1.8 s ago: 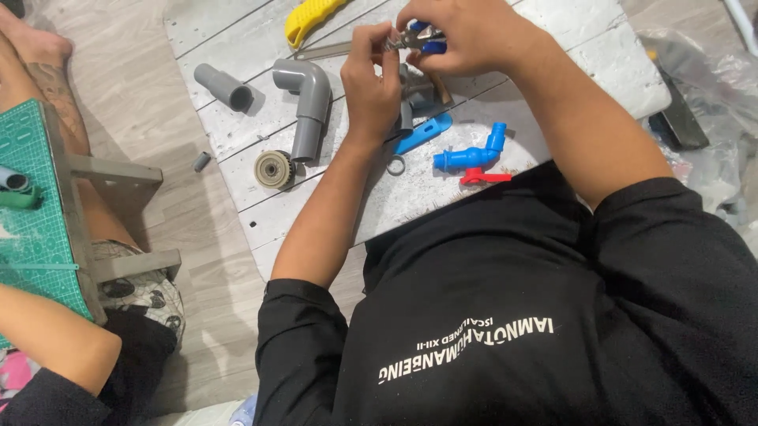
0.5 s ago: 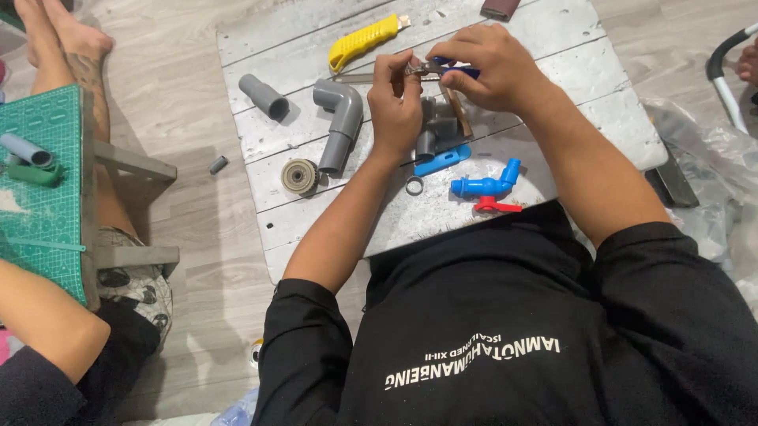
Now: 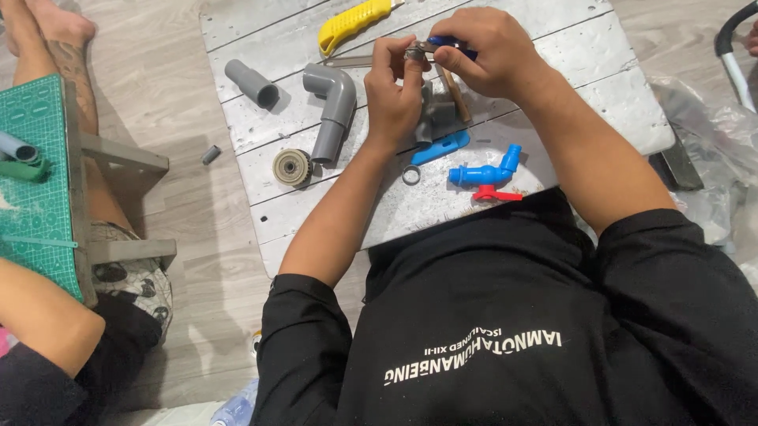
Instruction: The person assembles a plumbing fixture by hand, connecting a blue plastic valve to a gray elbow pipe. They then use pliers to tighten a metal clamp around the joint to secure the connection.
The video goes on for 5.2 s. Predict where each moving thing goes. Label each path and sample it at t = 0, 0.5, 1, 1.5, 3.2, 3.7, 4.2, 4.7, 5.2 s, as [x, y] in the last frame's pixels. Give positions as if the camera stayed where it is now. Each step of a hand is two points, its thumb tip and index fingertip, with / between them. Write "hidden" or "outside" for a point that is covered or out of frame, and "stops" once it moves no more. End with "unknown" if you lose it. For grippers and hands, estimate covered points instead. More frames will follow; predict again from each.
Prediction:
blue-handled cutting pliers: [442, 46] [443, 51] [445, 54] [446, 58] hidden hidden hidden [450, 56] [451, 79]
left hand: [421, 59]/[414, 44] [422, 54]/[425, 44] [420, 56]/[424, 48] [418, 56]/[421, 47] [420, 70]/[421, 52] [426, 70]/[422, 59] [424, 68]/[422, 54] [420, 60]/[417, 48] [427, 58]/[428, 47]
right hand: [430, 57]/[433, 39] [430, 63]/[428, 44] [430, 63]/[430, 48] [434, 72]/[435, 44] unknown

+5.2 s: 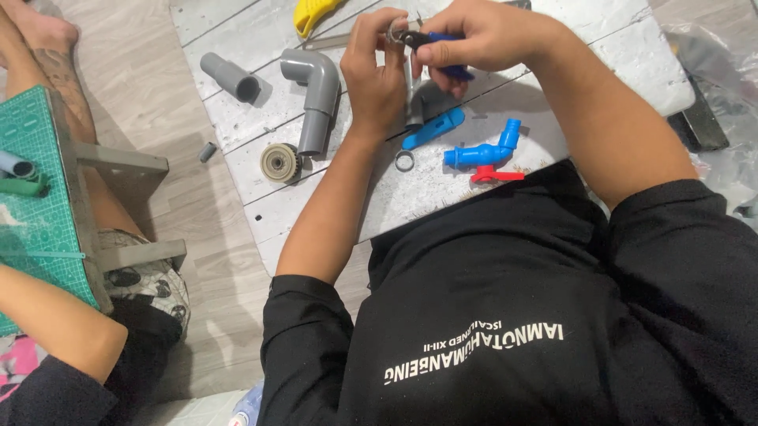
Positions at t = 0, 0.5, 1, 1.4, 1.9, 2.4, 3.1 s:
blue-handled cutting pliers: [435, 49] [435, 65] [437, 60] [438, 57] [436, 46] [436, 37] [432, 44]
left hand: [405, 28]/[404, 15] [402, 33]/[405, 18] [401, 26]/[403, 19] [397, 29]/outside [396, 29]/[394, 10] [404, 31]/[399, 18] [398, 25]/[400, 16]
right hand: [422, 60]/[424, 74] [445, 85]/[427, 92] [433, 78]/[442, 86] [432, 88]/[455, 83] [428, 84]/[453, 79] [426, 71]/[442, 76] [443, 64]/[421, 77]

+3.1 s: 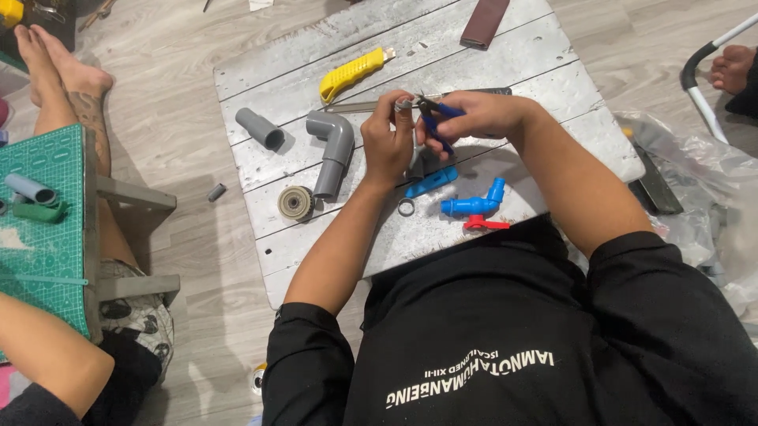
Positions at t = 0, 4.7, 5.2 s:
left hand: [409, 102]/[410, 95] [414, 115]/[423, 113] [413, 110]/[418, 117]

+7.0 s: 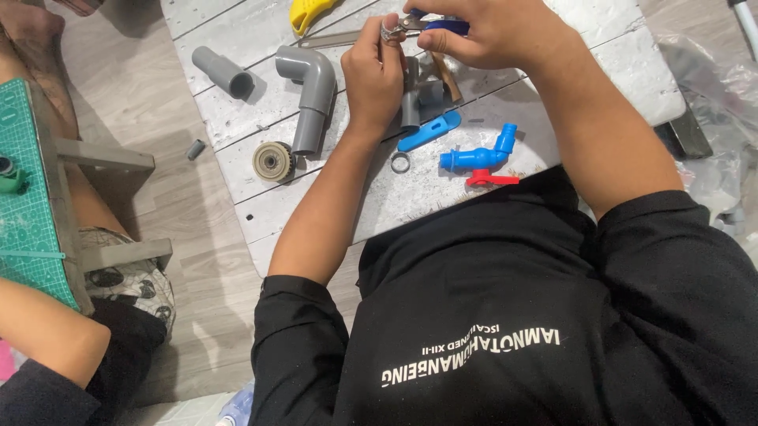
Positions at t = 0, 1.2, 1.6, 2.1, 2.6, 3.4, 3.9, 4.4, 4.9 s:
right hand: [419, 39]/[418, 8] [418, 47]/[424, 3] [419, 49]/[421, 7] [419, 47]/[420, 8] [419, 50]/[419, 11] [421, 48]/[422, 23] stops

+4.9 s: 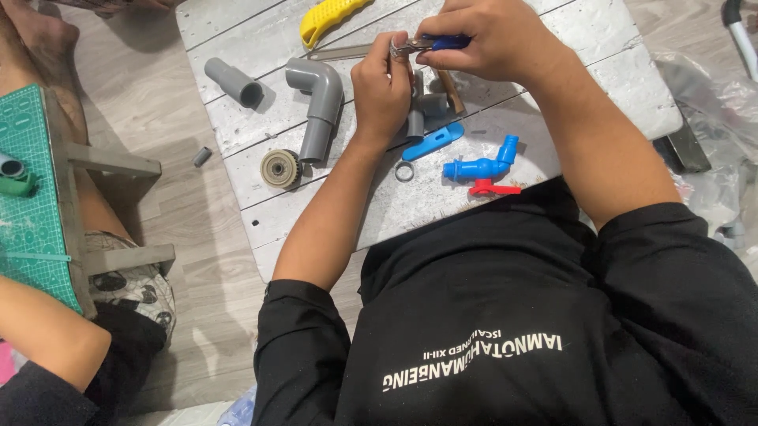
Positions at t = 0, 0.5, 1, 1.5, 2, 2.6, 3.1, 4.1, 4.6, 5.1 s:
small gray ring: [398, 49] [398, 49] [401, 49] [406, 48] [411, 50] [410, 49] [409, 48] [405, 49] [409, 48] [413, 52]
left hand: [403, 46]/[410, 42] [404, 46]/[411, 43] [406, 48]/[413, 41] [408, 50]/[417, 46] [416, 48]/[414, 60] [416, 45]/[412, 62] [414, 49]/[413, 49] [410, 49]/[413, 37] [414, 48]/[419, 44] [420, 48]/[424, 47]
right hand: [423, 62]/[424, 41] [424, 62]/[425, 42] [427, 62]/[423, 28] [432, 59]/[426, 27] [444, 47]/[432, 27] [438, 53]/[441, 38] [430, 58]/[434, 38] [430, 63]/[429, 52] [431, 54]/[434, 33] [428, 54]/[423, 22]

